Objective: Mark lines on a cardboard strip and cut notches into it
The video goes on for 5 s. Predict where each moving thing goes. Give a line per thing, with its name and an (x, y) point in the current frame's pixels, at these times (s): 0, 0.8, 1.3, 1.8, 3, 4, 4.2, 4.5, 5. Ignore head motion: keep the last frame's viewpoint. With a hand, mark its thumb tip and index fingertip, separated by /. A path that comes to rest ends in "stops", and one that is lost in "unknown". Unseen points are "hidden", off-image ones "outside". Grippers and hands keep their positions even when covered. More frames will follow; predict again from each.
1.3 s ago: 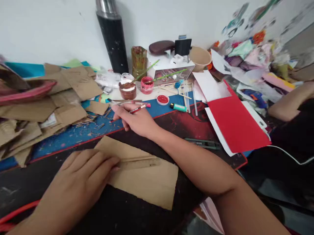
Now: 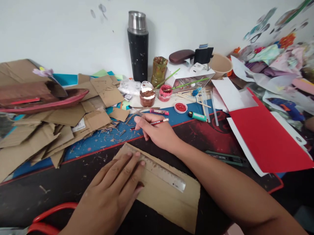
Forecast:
left hand: (142, 184)/(146, 163) (137, 184)/(140, 159) stops

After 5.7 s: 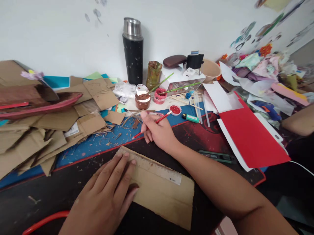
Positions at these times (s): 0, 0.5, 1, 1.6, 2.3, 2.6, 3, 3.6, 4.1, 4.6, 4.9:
red pencil: (152, 125) (154, 131) (152, 133) stops
right hand: (139, 108)/(143, 131) (134, 117)/(148, 140) (132, 122)/(146, 143) (130, 123)/(145, 144) (130, 124)/(146, 144) (130, 124)/(145, 144) (130, 124)/(146, 144) (129, 123)/(146, 144) (129, 123)/(146, 144) (131, 122)/(146, 143) (129, 124)/(146, 144)

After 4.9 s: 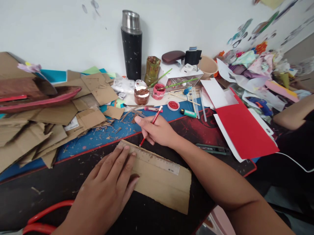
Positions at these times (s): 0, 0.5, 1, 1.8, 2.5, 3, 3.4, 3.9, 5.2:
brown cardboard strip: (150, 175) (150, 175) (150, 175) (150, 175) (152, 175) (149, 169) (139, 180) (133, 185) (133, 185)
clear plastic ruler: (148, 159) (149, 159) (148, 159) (148, 159) (149, 161) (143, 159) (121, 171) (129, 167) (129, 165)
red pencil: (151, 127) (151, 127) (151, 127) (151, 127) (148, 123) (146, 127) (141, 139) (155, 122) (149, 125)
left hand: (135, 175)/(136, 153) (135, 175)/(136, 153) (136, 174)/(135, 153) (135, 175)/(137, 153) (138, 190)/(137, 155) (129, 174)/(127, 149) (114, 165)/(114, 149) (127, 189)/(136, 166) (145, 191)/(141, 163)
right hand: (129, 117)/(145, 137) (130, 117)/(145, 137) (131, 115)/(145, 136) (131, 116)/(145, 136) (133, 111)/(137, 128) (132, 115)/(134, 132) (123, 126)/(126, 144) (146, 99)/(142, 123) (137, 110)/(137, 128)

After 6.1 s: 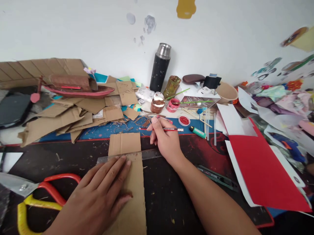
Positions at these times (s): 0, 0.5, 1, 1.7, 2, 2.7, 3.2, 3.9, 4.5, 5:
red pencil: (161, 129) (160, 133) (157, 135) (156, 136) (155, 137) (154, 137) (154, 137) stops
right hand: (152, 113)/(148, 131) (146, 119)/(146, 136) (143, 123)/(142, 140) (141, 125)/(141, 142) (140, 126)/(140, 142) (140, 127)/(140, 142) (139, 127)/(139, 142) (138, 128)/(139, 143) stops

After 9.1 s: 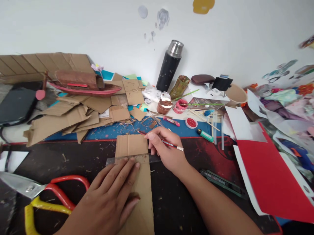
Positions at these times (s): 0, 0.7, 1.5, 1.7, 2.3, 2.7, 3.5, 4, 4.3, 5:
clear plastic ruler: (138, 160) (139, 159) (139, 159) (139, 160) (137, 161) (138, 160) (140, 166) (141, 170) (143, 172) (143, 179)
red pencil: (160, 140) (138, 149) (136, 150) (136, 149) (152, 143) (160, 139) (168, 131) stops
left hand: (141, 194)/(145, 162) (140, 193)/(144, 164) (141, 194)/(142, 166) (142, 194)/(143, 167) (139, 194)/(142, 165) (135, 191)/(142, 163) (135, 193)/(142, 174) (134, 191)/(143, 176) (136, 194)/(144, 177) (138, 193)/(146, 176)
right hand: (146, 132)/(147, 142) (119, 145)/(126, 160) (119, 147)/(120, 160) (120, 146)/(123, 160) (137, 133)/(141, 152) (146, 129)/(148, 149) (158, 119)/(156, 137) (165, 115)/(161, 132) (163, 117)/(159, 132) (163, 118)/(158, 132)

